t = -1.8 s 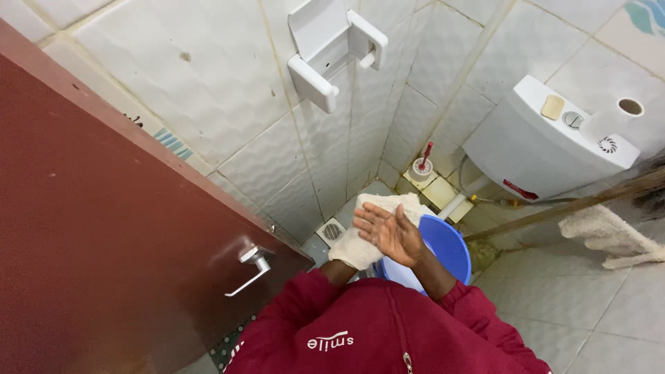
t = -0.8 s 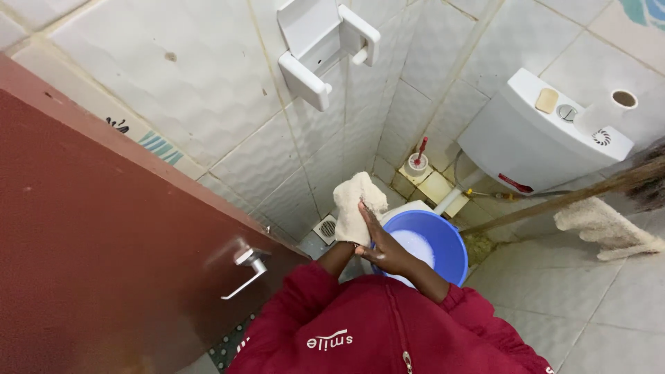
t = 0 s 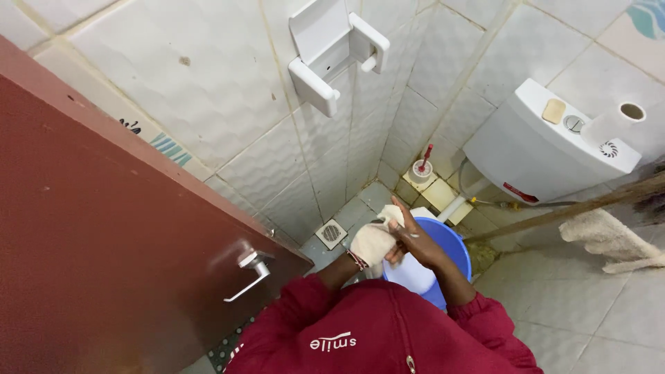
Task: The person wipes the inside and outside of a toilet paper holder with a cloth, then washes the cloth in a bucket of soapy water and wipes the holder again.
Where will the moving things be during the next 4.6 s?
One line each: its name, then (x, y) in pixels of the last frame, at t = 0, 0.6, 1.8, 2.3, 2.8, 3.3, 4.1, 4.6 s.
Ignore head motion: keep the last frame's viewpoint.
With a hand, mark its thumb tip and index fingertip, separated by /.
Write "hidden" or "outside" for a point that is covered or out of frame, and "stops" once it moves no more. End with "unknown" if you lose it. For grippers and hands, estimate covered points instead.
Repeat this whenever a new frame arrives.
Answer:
cream cleaning cloth: (376, 237) (367, 224) (386, 212) (402, 239) (396, 224) (423, 235) (413, 231) (433, 225)
left hand: (396, 238)/(392, 246) (393, 225)/(387, 218) (404, 228)/(401, 205) (419, 237)/(417, 220) (399, 211)/(435, 225) (370, 198)/(407, 198) (374, 207)/(407, 202) (363, 198)/(396, 191)
right hand: (392, 222)/(394, 200) (384, 235)/(396, 192) (403, 209)/(391, 197) (400, 226)/(379, 222) (413, 217)/(390, 216) (422, 208)/(397, 210) (400, 225)/(396, 219) (418, 218)/(423, 208)

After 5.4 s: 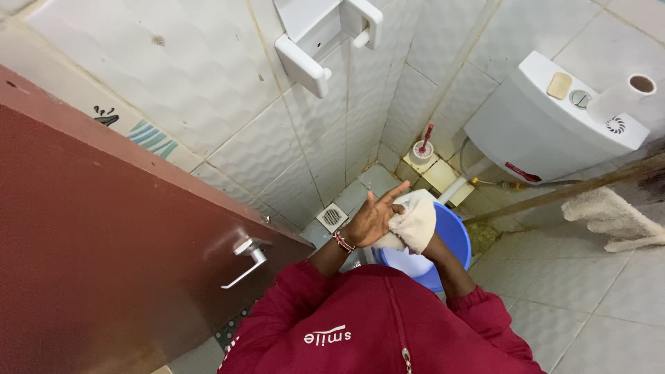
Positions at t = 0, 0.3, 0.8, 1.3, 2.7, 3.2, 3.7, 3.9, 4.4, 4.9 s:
cream cleaning cloth: (415, 220) (417, 217) (417, 222) (441, 209) (433, 179) (355, 95) (344, 81) (342, 89) (339, 80) (342, 90)
left hand: (366, 193)/(406, 186) (356, 187)/(400, 178) (366, 195)/(414, 199) (364, 194)/(404, 192) (348, 153)/(344, 141) (308, 71)/(301, 46) (312, 74)/(299, 44) (312, 73)/(299, 45) (323, 73)/(297, 39) (318, 74)/(294, 42)
right hand: (402, 214)/(396, 210) (408, 206)/(404, 202) (405, 213)/(400, 215) (433, 194)/(429, 195) (414, 176)/(416, 161) (331, 91)/(324, 62) (317, 71)/(317, 59) (308, 78)/(310, 67) (302, 60)/(302, 59) (312, 71)/(312, 78)

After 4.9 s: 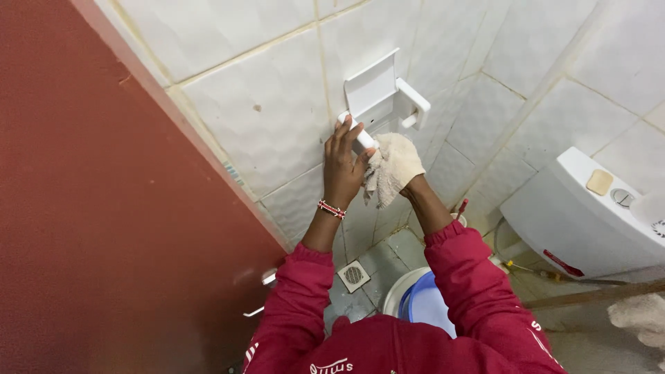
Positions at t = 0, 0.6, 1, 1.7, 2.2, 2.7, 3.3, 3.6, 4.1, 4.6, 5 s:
cream cleaning cloth: (393, 166) (387, 163) (410, 161) (425, 165) (422, 135) (421, 133) (425, 111) (425, 130) (404, 148) (400, 139) (407, 144)
right hand: (370, 147)/(368, 152) (367, 148)/(370, 141) (408, 129)/(402, 134) (420, 131)/(411, 139) (401, 112)/(406, 114) (398, 117)/(406, 115) (403, 104)/(412, 95) (410, 114)/(423, 111) (394, 124)/(383, 137) (392, 112)/(376, 120) (400, 117)/(383, 123)

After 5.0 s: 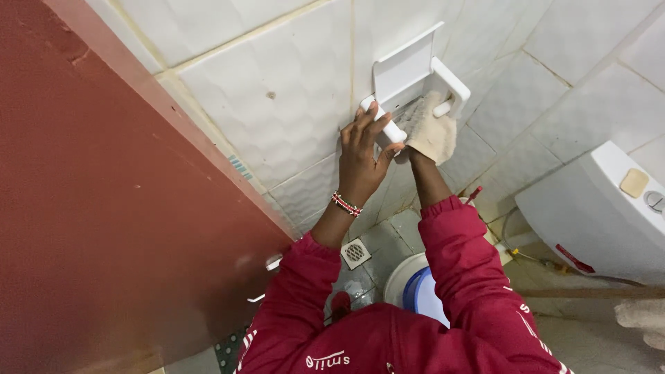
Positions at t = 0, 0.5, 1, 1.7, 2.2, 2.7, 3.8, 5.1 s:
cream cleaning cloth: (430, 129) (429, 129) (415, 129) (409, 134) (404, 135) (418, 120) (423, 124) (426, 127)
right hand: (425, 98)/(405, 103) (423, 95)/(407, 103) (377, 118)/(387, 118) (373, 131)/(373, 124) (371, 130)/(374, 119) (380, 114)/(388, 102) (381, 113)/(408, 92) (396, 137)/(400, 108)

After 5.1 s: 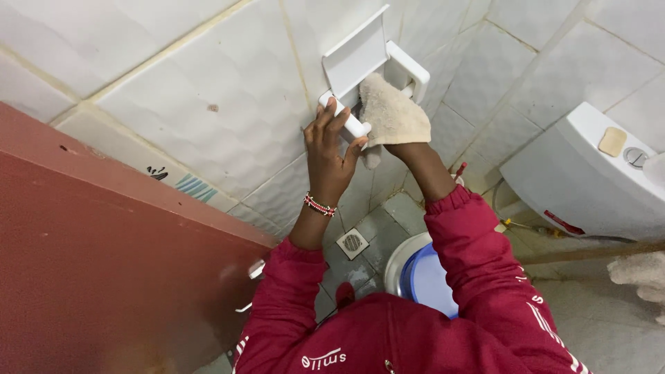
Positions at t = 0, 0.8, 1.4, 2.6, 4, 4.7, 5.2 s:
cream cleaning cloth: (391, 114) (380, 129) (381, 125) (384, 122) (385, 127) (379, 132) (376, 141)
right hand: (361, 130)/(361, 98) (339, 134)/(335, 112) (341, 129)/(352, 103) (349, 129)/(356, 100) (358, 126)/(375, 105) (358, 125)/(353, 112) (362, 125)/(356, 112)

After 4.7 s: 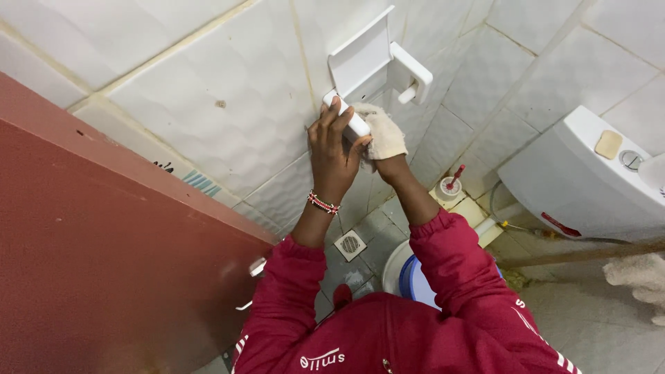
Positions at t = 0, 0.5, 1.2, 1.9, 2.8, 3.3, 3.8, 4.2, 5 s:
cream cleaning cloth: (382, 132) (379, 141) (386, 139) (383, 140) (376, 139) (388, 140) (383, 136) (383, 149) (384, 150)
right hand: (362, 124)/(357, 112) (365, 125)/(360, 112) (368, 134)/(363, 131) (368, 133)/(359, 121) (364, 115)/(352, 112) (359, 144)/(357, 119) (362, 124)/(357, 119) (364, 138)/(359, 119) (366, 134)/(357, 121)

